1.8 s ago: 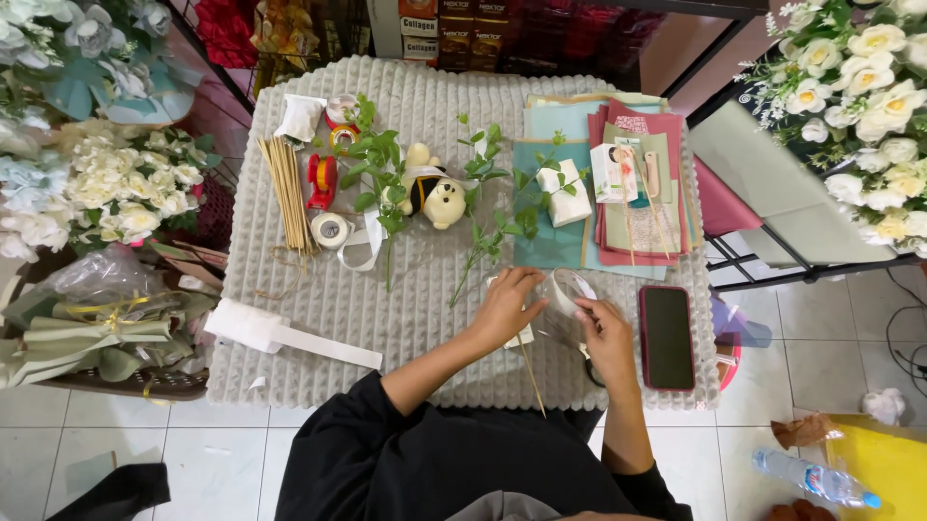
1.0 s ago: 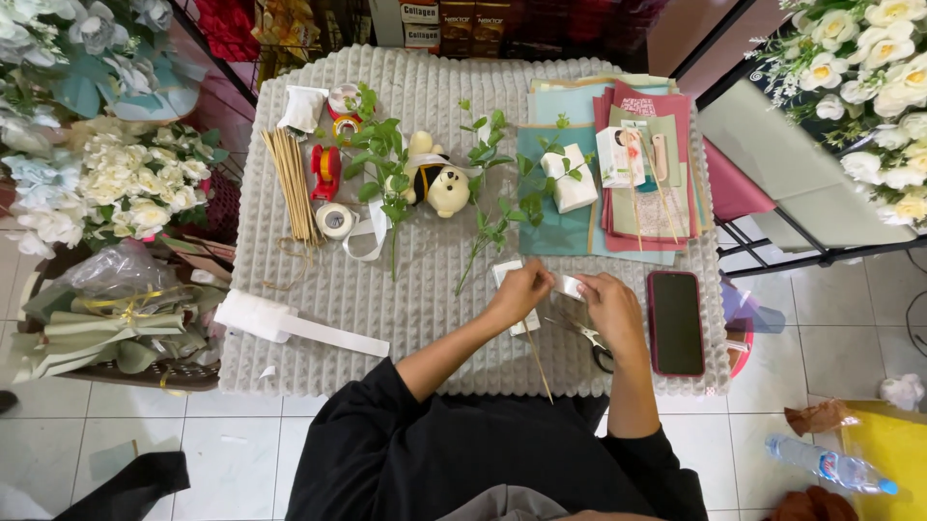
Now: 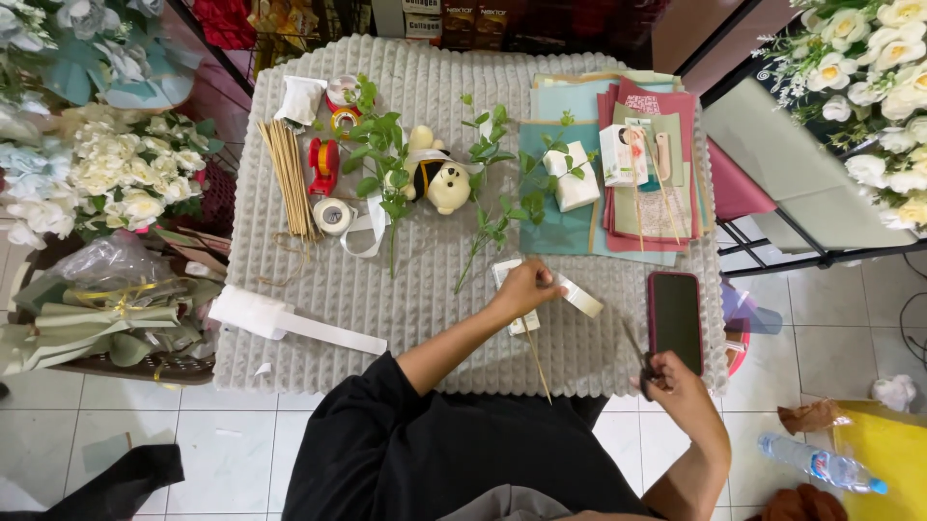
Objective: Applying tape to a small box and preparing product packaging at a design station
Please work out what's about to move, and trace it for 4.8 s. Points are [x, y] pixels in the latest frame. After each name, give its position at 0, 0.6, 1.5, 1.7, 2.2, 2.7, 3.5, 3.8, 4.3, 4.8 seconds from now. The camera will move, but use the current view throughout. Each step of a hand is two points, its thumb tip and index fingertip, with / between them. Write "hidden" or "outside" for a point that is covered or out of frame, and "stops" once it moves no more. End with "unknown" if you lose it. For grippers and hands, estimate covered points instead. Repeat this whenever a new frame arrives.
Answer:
clear tape roll: [581, 297] [597, 290] [598, 292] [599, 293] [599, 292] [601, 288] [596, 309] [601, 307] [617, 298] [604, 279]
black-handled scissors: [643, 362] [586, 358] [577, 348] [577, 348] [578, 342] [582, 342] [581, 355] [599, 356] [608, 360] [618, 355]
left hand: [564, 291]/[545, 283] [563, 277]/[564, 282] [559, 289]/[562, 292] [559, 289]/[563, 294] [564, 291]/[563, 291] [570, 291]/[565, 290] [567, 284]/[564, 284] [569, 295]/[566, 278] [590, 315]/[590, 279] [585, 298]/[576, 264]
right hand: [635, 379]/[651, 377] [581, 370]/[569, 372] [576, 357]/[562, 370] [577, 354]/[562, 368] [578, 345]/[564, 363] [592, 348]/[561, 360] [587, 363]/[555, 370] [604, 365]/[573, 382] [599, 403]/[579, 374] [591, 373]/[595, 355]

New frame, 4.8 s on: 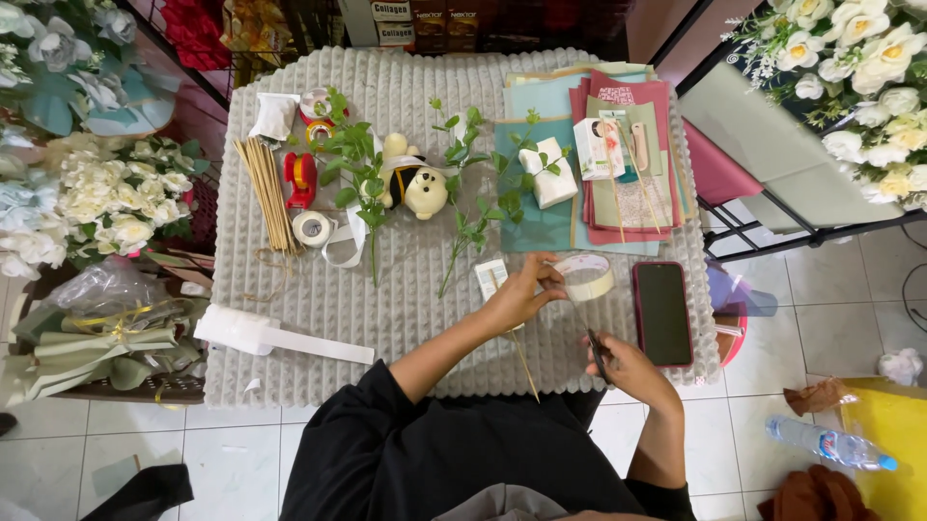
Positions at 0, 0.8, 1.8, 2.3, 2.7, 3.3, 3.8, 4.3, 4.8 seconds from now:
clear tape roll: [585, 276] [548, 246] stops
black-handled scissors: [598, 353] [586, 341] [586, 303] stops
left hand: [566, 296]/[556, 263] [552, 276]/[557, 250] [518, 305]/[549, 297] [496, 312]/[522, 301] [513, 311]/[513, 301] [505, 306]/[506, 300] [493, 322]/[498, 316] [500, 326]/[504, 305] [501, 326]/[502, 321]
right hand: [578, 371]/[583, 353] [575, 372]/[583, 342] [576, 289]/[554, 290] [539, 299]/[542, 301] [522, 311]/[519, 314] [523, 300]/[526, 275] [517, 318]/[519, 313] stops

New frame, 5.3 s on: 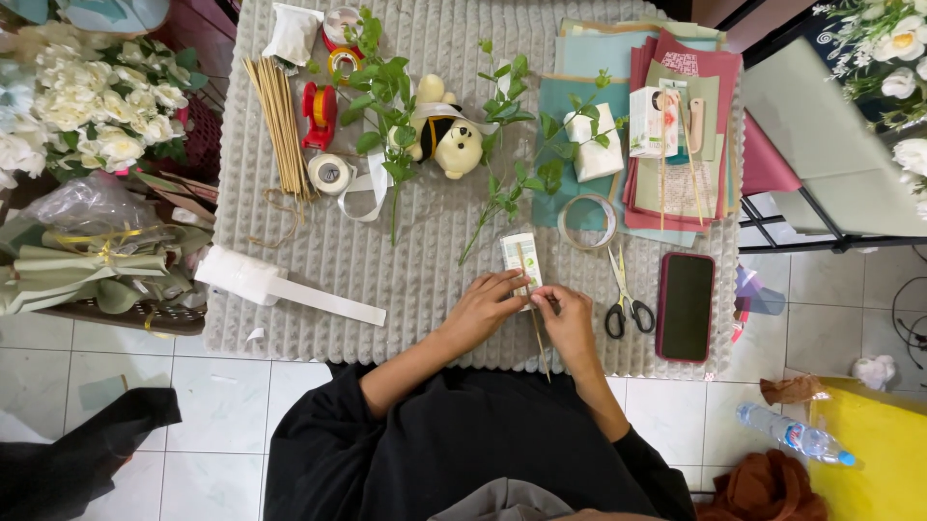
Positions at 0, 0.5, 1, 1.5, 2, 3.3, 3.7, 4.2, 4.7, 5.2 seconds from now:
left hand: [524, 306]/[526, 303] [520, 304]/[522, 304] [527, 306]/[530, 298] [529, 328]/[531, 324] [516, 304]/[503, 266] [521, 303]/[512, 270] [522, 307]/[512, 268] [522, 293]/[511, 270] [519, 308]/[512, 270] [517, 305]/[512, 272]
right hand: [532, 296]/[533, 296] [535, 296]/[561, 281] [532, 292]/[549, 283] [533, 310]/[546, 291] [533, 308]/[538, 291] [526, 299]/[542, 276] stops

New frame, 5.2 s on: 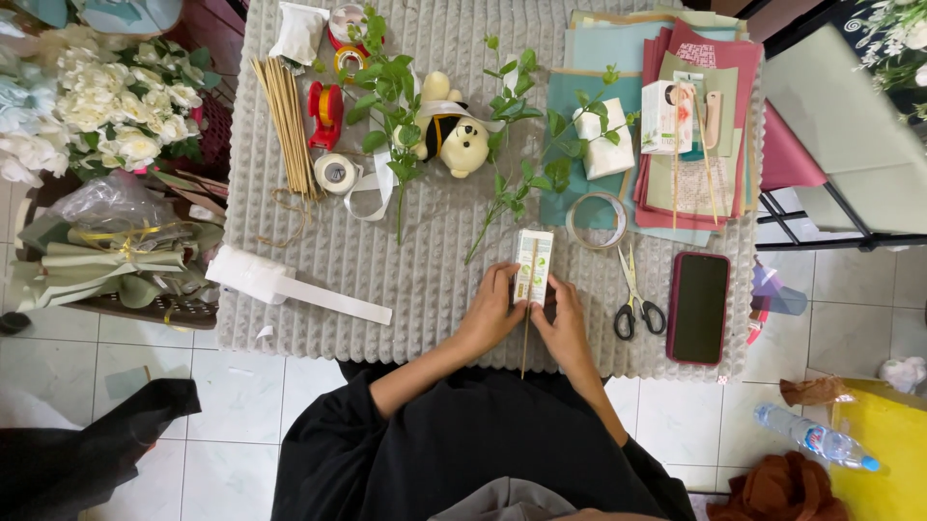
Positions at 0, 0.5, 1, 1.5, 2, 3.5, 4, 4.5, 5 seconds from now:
white and green box on a skewer: [533, 268] [532, 268] [534, 266] [535, 266] [533, 269] [529, 269] [531, 274] [513, 260] [498, 240]
left hand: [522, 304]/[518, 270] [524, 307]/[518, 272] [526, 299]/[517, 267] [527, 289]/[515, 267] [521, 307]/[516, 269] [529, 268]/[526, 255] [528, 275]/[517, 256] [525, 250]/[513, 229] [504, 234]/[487, 205]
right hand: [534, 305]/[549, 274] [532, 302]/[547, 274] [532, 296]/[548, 272] [537, 286]/[548, 273] [530, 309]/[548, 275] [541, 268]/[533, 233] [540, 272]/[534, 267] [532, 299]/[545, 270] [530, 310]/[517, 304]

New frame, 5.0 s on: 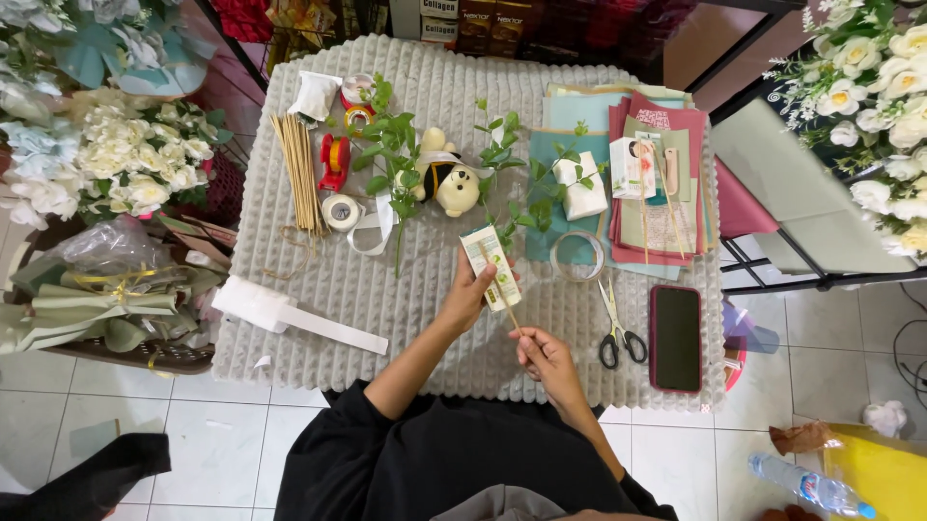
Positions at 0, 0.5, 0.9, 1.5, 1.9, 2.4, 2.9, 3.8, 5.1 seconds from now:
white and green box on a skewer: [491, 269] [489, 269] [516, 271] [544, 275] [536, 280] [485, 296] stops
green leafy sprig: [504, 192] [504, 192] [504, 192] [520, 188] [376, 109] [366, 142] stops
white and pink packet: [581, 187] [581, 187] [581, 187] [581, 187] [581, 187] [581, 187] [563, 181] [506, 262] [514, 281]
left hand: [496, 264]/[480, 240] [492, 262]/[476, 239] [497, 272]/[486, 233] [482, 253]/[486, 244] [379, 201]/[383, 187] [381, 229]/[365, 204] [438, 250]/[442, 233] [476, 257]/[471, 229] [532, 331]/[494, 250]
right hand: [522, 337]/[509, 332] [520, 333]/[507, 329] [545, 320]/[538, 311] [573, 321]/[564, 315] [565, 320]/[556, 313] [567, 233]/[584, 218] [550, 214]/[576, 191] [523, 300]/[530, 294] [507, 314]/[533, 300]

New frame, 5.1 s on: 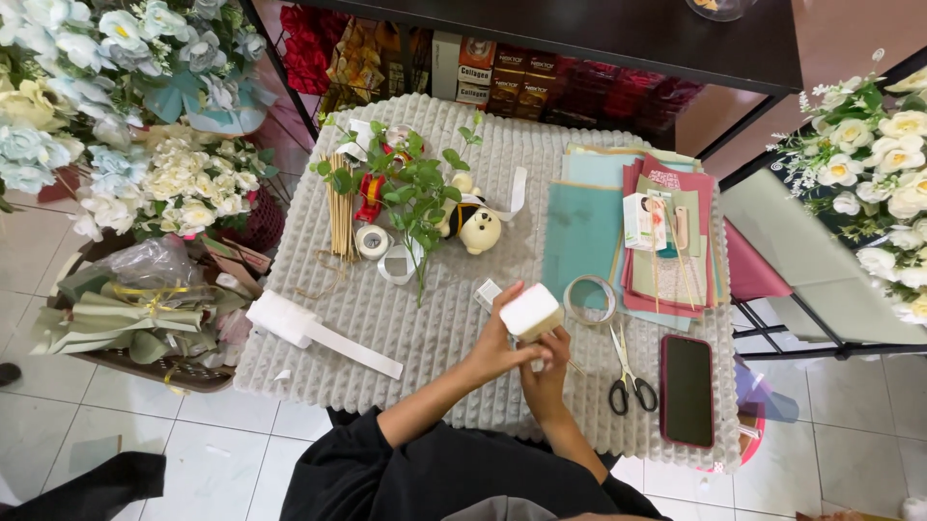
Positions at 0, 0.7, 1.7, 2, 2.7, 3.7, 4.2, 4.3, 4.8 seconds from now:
white and green box on a skewer: [490, 295] [522, 292] [658, 318] [614, 285] [621, 273] [607, 255] [628, 255] [652, 248] [565, 264]
white and pink packet: [532, 313] [481, 294] [523, 315] [529, 312] [531, 316] [532, 312] [525, 306] [488, 301] [456, 520]
left hand: [546, 360]/[515, 281] [481, 305]/[493, 307] [525, 340]/[521, 302] [527, 334]/[524, 295] [528, 342]/[524, 295] [538, 335]/[534, 300] [534, 331]/[528, 297] [498, 309]/[493, 280] outside
right hand: [523, 345]/[548, 332] [555, 337]/[551, 331] [584, 322]/[573, 329] [558, 299]/[554, 304] [564, 297]/[560, 302] [559, 291]/[563, 293] [567, 286]/[567, 285] [591, 292]/[588, 288] [546, 312]/[543, 314]

